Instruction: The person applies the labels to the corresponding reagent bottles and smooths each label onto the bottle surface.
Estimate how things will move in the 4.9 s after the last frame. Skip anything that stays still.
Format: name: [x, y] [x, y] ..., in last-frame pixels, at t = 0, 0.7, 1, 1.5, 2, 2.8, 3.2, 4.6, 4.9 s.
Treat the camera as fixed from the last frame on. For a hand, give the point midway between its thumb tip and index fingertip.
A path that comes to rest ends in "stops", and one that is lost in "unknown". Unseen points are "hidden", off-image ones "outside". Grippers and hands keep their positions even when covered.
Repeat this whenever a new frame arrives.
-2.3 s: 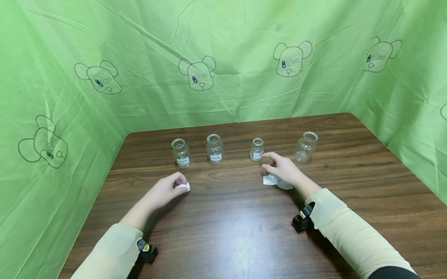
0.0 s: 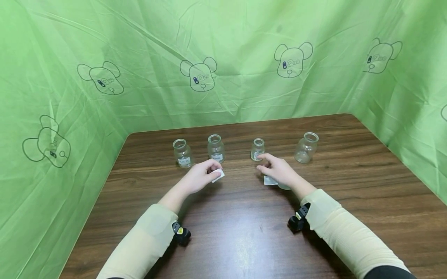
white printed adhesive label: [218, 175] [224, 175] [226, 170] [232, 169] [234, 167] [238, 164] [239, 166] stops
left hand: [220, 172] [226, 171] [228, 167] [235, 166] [233, 163] [238, 166] [238, 168] stops
right hand: [256, 163] [249, 166] [246, 167] [239, 169] stops

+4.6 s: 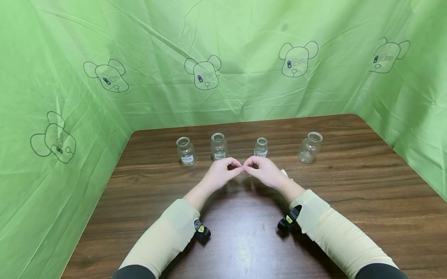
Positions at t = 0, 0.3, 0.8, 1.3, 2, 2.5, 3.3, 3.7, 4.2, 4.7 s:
pale label backing paper: hidden hidden [243, 167] [246, 167] [256, 167] [267, 171] [261, 180] stops
left hand: [241, 169] [239, 168] [233, 168] [229, 168] [227, 168] [226, 169] [227, 170] [229, 170] [233, 170] [238, 172]
right hand: [243, 170] [242, 170] [247, 170] [252, 170] [263, 170] [273, 173] [280, 176] [277, 173] [258, 173] [248, 170]

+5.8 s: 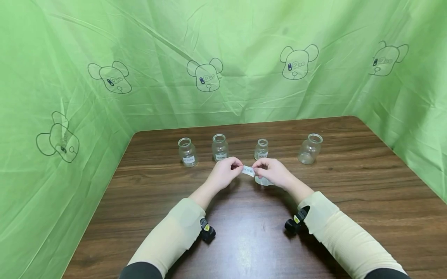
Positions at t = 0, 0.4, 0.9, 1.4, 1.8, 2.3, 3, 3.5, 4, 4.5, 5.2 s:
white printed adhesive label: [248, 170] [250, 172] [252, 170] [256, 168] [259, 167] [266, 166] [273, 166] [277, 167] [280, 167] [283, 166] [294, 164]
left hand: [242, 168] [244, 168] [246, 168] [251, 167] [254, 166] [260, 165] [268, 165] [273, 166] [276, 166] [279, 166] [291, 167]
right hand: [252, 171] [255, 171] [257, 169] [262, 167] [265, 166] [272, 165] [280, 165] [283, 166] [287, 166] [290, 166] [298, 164]

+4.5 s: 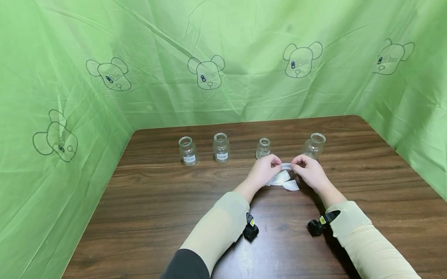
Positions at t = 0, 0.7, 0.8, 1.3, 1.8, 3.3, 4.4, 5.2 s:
white printed adhesive label: [286, 166] [296, 164] [297, 164] [307, 163] [308, 162] [313, 159] stops
left hand: [281, 166] [294, 167] [296, 167] [305, 166] [306, 165] [312, 164] [312, 163] [309, 161]
right hand: [292, 166] [301, 164] [303, 163] [312, 162] [316, 162] [321, 158] [321, 158] [323, 155]

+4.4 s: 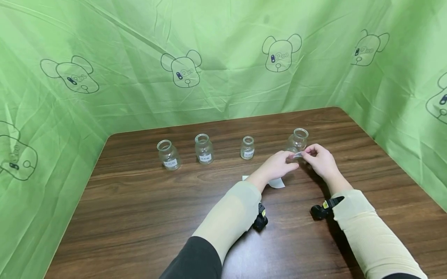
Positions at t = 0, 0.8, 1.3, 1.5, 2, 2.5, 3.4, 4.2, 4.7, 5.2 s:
left hand: [297, 160] [293, 157] [291, 151] stops
right hand: [305, 153] [306, 150] [300, 145] [300, 146] [299, 149] stops

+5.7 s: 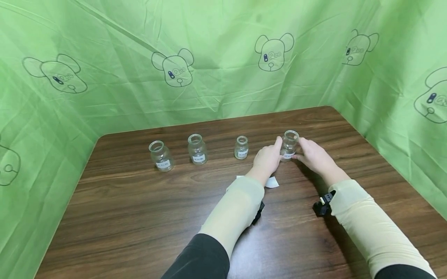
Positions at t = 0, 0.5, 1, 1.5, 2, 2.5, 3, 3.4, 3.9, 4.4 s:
left hand: [283, 148] [283, 149] [283, 147] [284, 143] [282, 146] [280, 146] [278, 142] [275, 134] [273, 128] [253, 120]
right hand: [295, 150] [295, 151] [295, 148] [297, 147] [296, 149] [295, 147] [297, 145] [300, 142] [302, 138] [300, 135]

